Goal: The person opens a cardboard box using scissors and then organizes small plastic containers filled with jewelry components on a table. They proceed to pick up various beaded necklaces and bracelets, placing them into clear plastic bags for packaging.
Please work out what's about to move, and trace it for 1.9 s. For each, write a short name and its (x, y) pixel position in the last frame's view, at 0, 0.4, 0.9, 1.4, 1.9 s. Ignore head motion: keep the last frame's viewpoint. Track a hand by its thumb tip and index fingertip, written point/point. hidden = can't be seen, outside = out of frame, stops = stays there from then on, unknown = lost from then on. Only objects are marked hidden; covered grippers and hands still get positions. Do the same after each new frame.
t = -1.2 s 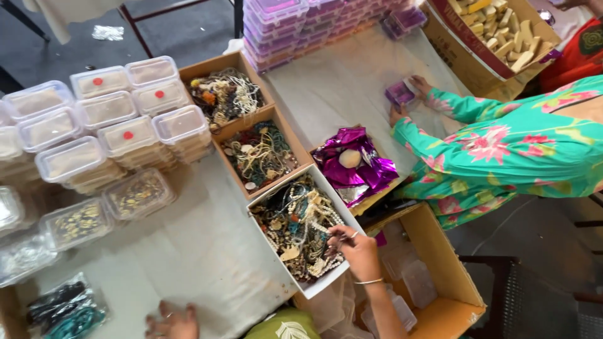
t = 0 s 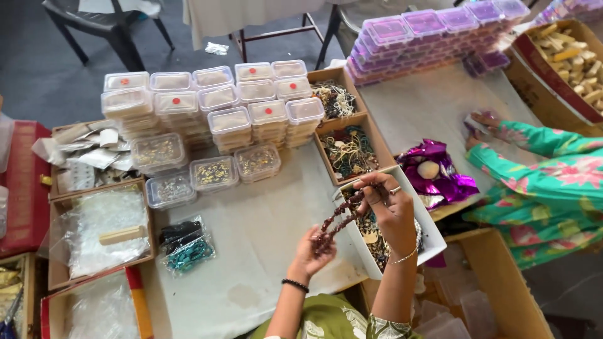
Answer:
dark maroon beaded necklace: (339, 219) (295, 225) (310, 218) (298, 219) (308, 223)
left hand: (315, 225)/(327, 231) (276, 226)/(285, 219) (285, 234)/(278, 227) (258, 225)/(265, 215) (297, 230)/(301, 228)
right hand: (365, 189)/(362, 180) (312, 204)/(306, 199) (342, 179)/(337, 172) (332, 206)/(320, 191) (319, 218)/(313, 201)

